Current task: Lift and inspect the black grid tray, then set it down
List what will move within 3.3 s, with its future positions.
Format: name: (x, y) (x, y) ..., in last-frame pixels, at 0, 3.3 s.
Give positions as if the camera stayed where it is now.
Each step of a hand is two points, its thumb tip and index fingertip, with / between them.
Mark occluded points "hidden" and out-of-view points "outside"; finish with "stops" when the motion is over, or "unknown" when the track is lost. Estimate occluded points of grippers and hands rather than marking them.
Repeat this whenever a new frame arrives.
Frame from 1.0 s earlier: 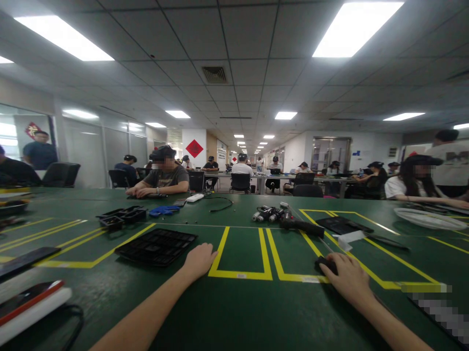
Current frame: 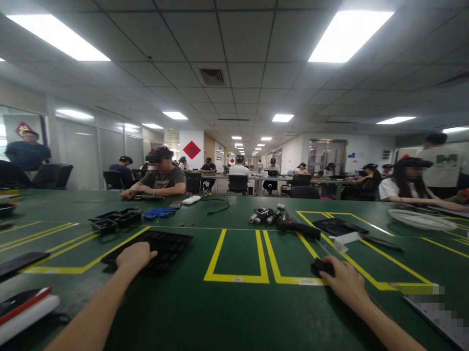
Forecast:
black grid tray: (150, 251) (283, 298)
left hand: (157, 250)/(148, 253) (256, 293)/(259, 294)

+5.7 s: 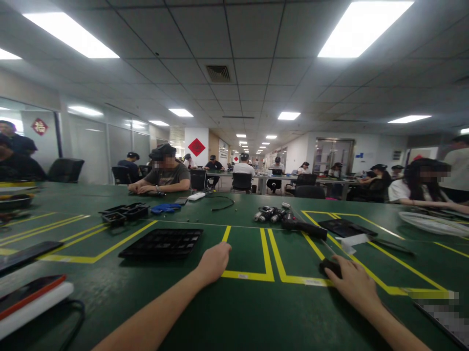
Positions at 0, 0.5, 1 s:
left hand: (226, 250)/(229, 251) (227, 251)/(220, 258) (172, 234)/(163, 240)

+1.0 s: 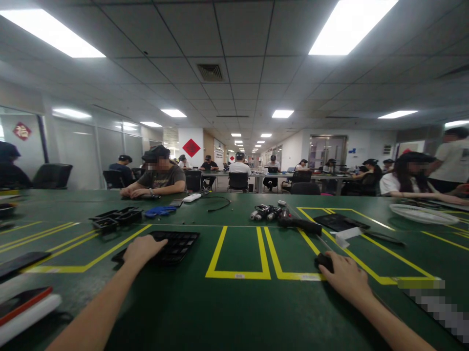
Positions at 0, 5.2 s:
black grid tray: (160, 247) (140, 252)
left hand: (166, 238)/(157, 244) (156, 247)/(144, 257)

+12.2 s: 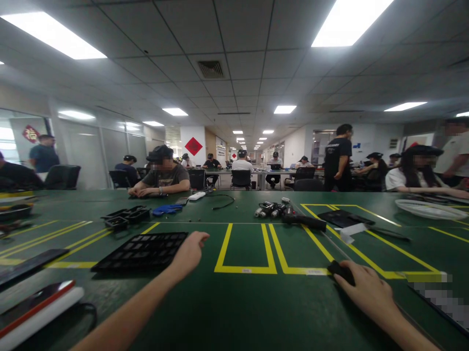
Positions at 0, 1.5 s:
left hand: (206, 249)/(218, 241) (149, 247)/(142, 250)

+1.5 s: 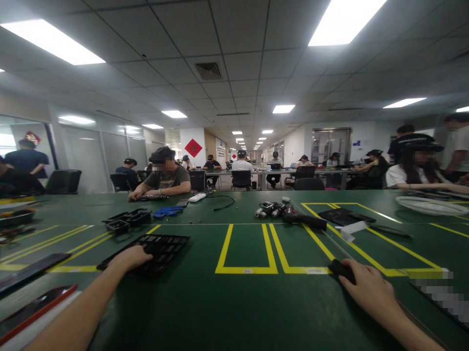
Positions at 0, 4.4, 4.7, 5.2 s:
black grid tray: (147, 253) (269, 279) (168, 243) (160, 253)
small black mouse-like device: (341, 270) (317, 292) (338, 268) (337, 270)
left hand: (150, 250)/(144, 253) (247, 276)/(242, 265) (179, 242)/(164, 251) (208, 245)/(212, 245)
right hand: (345, 274)/(343, 264) (307, 297)/(303, 281) (338, 272)/(338, 264) (335, 269)/(339, 261)

